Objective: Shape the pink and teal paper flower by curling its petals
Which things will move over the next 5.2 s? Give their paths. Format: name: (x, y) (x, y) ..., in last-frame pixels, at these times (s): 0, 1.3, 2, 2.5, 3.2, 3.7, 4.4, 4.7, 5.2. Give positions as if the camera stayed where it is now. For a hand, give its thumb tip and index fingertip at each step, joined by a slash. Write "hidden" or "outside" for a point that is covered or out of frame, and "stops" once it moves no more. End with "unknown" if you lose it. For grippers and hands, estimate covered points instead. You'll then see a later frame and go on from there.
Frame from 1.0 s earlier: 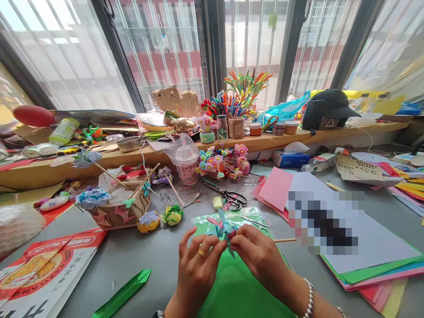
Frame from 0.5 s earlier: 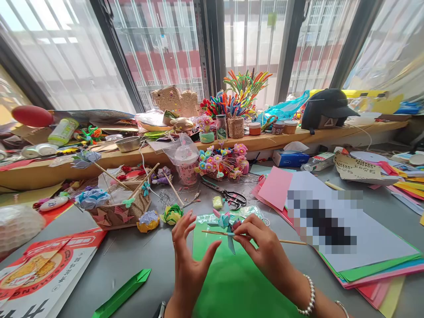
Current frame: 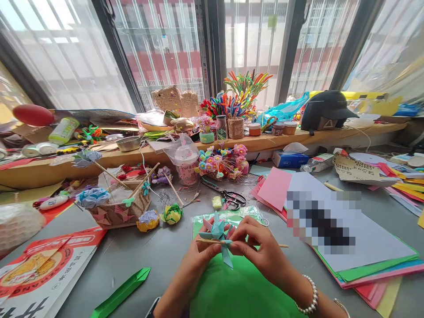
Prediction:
pink and teal paper flower: (218, 235) (219, 233) (225, 236) (226, 235) (228, 241) (227, 243) (228, 244) (229, 244) (228, 239)
thin wooden stick: (242, 243) (246, 219) (248, 235) (247, 241) (252, 239) (253, 242) (252, 241) (254, 241) (193, 216)
left hand: (221, 243)/(218, 215) (221, 234)/(223, 227) (212, 229)/(211, 222) (224, 248)/(231, 240) (223, 245)/(225, 248) (225, 247)/(226, 250) (226, 248)/(228, 250) (223, 244)/(226, 244) unknown
right hand: (230, 243)/(230, 246) (247, 222)/(245, 223) (233, 239)/(235, 243) (233, 240)/(229, 244) (233, 242)/(232, 238) (232, 246)/(225, 244) (233, 246)/(227, 245) (234, 244)/(230, 245) (243, 227)/(244, 205)

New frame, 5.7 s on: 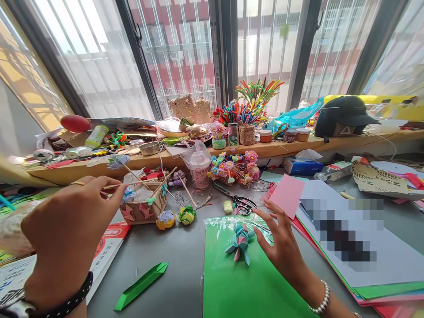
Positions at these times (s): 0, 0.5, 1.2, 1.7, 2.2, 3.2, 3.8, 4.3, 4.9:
thin wooden stick: (142, 182) (142, 175) (158, 175) stops
thicker wooden stick: (162, 185) (162, 185) (162, 184) (164, 181) (159, 175) (246, 221) (254, 244) (244, 244) (243, 245)
left hand: (128, 181)/(119, 180) (141, 154)/(130, 162) (166, 166)/(152, 168) (171, 176)/(170, 175) (145, 169)/(143, 162) (245, 243)/(239, 231) (224, 240)/(228, 233) (238, 244)/(243, 242) (238, 243)/(243, 244)
right hand: (259, 227)/(254, 211) (257, 228)/(252, 214) (256, 229)/(251, 215) (256, 230)/(251, 215) (259, 227)/(255, 213) (257, 225)/(255, 230) (252, 244)/(252, 247) (251, 246)/(251, 249) (249, 245)/(248, 248)

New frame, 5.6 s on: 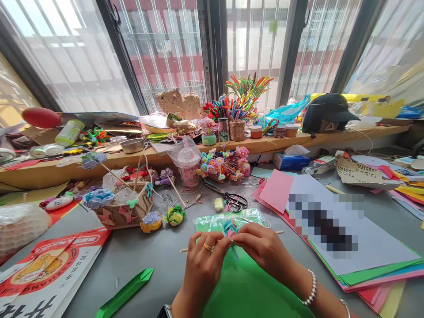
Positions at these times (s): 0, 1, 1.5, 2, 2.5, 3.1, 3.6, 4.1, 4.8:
pink and teal paper flower: (230, 232) (227, 228) (229, 227) (231, 224) (228, 224) (230, 230) (227, 241) (227, 241) (233, 226)
thicker wooden stick: (232, 241) (229, 245) (232, 245) (237, 241) (232, 241) (236, 238) (230, 240) (233, 232) (242, 236)
left hand: (226, 243)/(232, 240) (226, 255)/(233, 246) (225, 254)/(233, 245) (222, 247)/(233, 240) (225, 252)/(232, 243) (178, 228)/(184, 212) (211, 246)/(220, 216) (224, 249)/(227, 229) (222, 246)/(226, 234)
right hand: (238, 242)/(230, 241) (235, 247)/(234, 248) (236, 244)/(235, 247) (237, 240)/(234, 245) (236, 241)/(233, 241) (237, 238)/(238, 243) (239, 246)/(241, 249) (239, 237)/(243, 242) (240, 238)/(239, 242)

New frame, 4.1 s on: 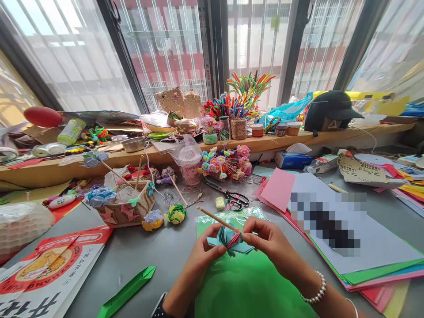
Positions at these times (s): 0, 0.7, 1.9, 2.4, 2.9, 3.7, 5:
pink and teal paper flower: (229, 239) (235, 224) (231, 225) (231, 224) (228, 223) (230, 222) (230, 246)
thicker wooden stick: (235, 231) (244, 235) (235, 239) (237, 240) (234, 240) (236, 240) (232, 239)
left hand: (226, 247)/(229, 228) (224, 245)/(228, 233) (226, 249)/(235, 242) (224, 245)/(234, 239) (225, 249)/(234, 243) (226, 244)/(230, 243) (231, 257)/(228, 222)
right hand: (241, 236)/(245, 240) (242, 237)/(240, 240) (238, 239)/(236, 243) (239, 238)/(237, 243) (238, 239)/(235, 243) (239, 239)/(235, 243) (239, 245)/(241, 249)

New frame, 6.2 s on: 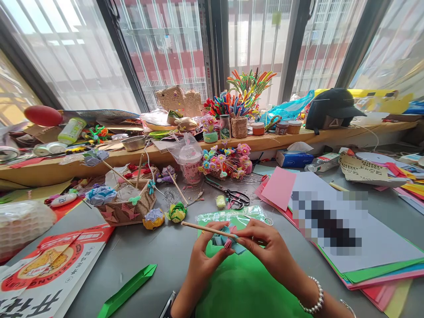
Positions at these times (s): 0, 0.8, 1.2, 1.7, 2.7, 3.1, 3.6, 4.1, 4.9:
pink and teal paper flower: (228, 239) (231, 230) (231, 229) (228, 221) (231, 241) (232, 238) (238, 232) (233, 238) (235, 239)
thicker wooden stick: (229, 235) (230, 234) (229, 235) (250, 204) (245, 227) (245, 226) (240, 223) (240, 225) (241, 231)
left hand: (231, 248)/(227, 226) (223, 243)/(218, 241) (224, 242)/(226, 245) (214, 230)/(213, 229) (222, 232)/(226, 239) (213, 226)/(230, 227) (236, 246)/(227, 223) (234, 244)/(231, 227) (230, 241)/(229, 235)
right hand: (237, 239)/(230, 236) (240, 238)/(233, 234) (239, 239)/(233, 236) (260, 219)/(255, 214) (240, 249)/(236, 237) (239, 246)/(242, 239) (238, 238)/(245, 235) (240, 233)/(240, 238) (242, 241)/(243, 246)

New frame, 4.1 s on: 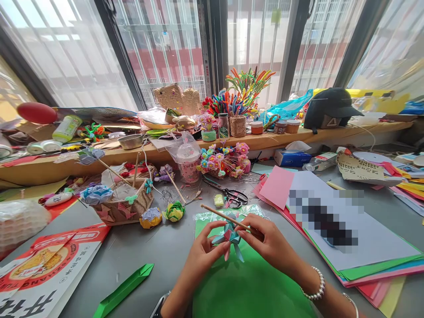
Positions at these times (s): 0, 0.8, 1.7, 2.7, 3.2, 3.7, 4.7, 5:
pink and teal paper flower: (231, 237) (233, 238) (233, 242) (235, 244) (234, 245) (234, 245) (239, 240) (239, 239)
thicker wooden stick: (237, 223) (239, 230) (251, 224) (245, 239) (246, 236) (251, 226) (253, 234) (254, 233)
left hand: (232, 243)/(228, 226) (227, 240)/(227, 233) (206, 225)/(210, 222) (226, 246)/(229, 248) (225, 256)/(221, 249) (226, 273)/(220, 261) (219, 243)/(225, 243) (224, 246)/(224, 237)
right hand: (238, 232)/(237, 237) (239, 240)/(241, 245) (246, 226)/(241, 226) (237, 242)/(236, 245) (240, 239)/(233, 237) (244, 227)/(245, 230) (243, 238)/(242, 238) (244, 238)/(239, 237)

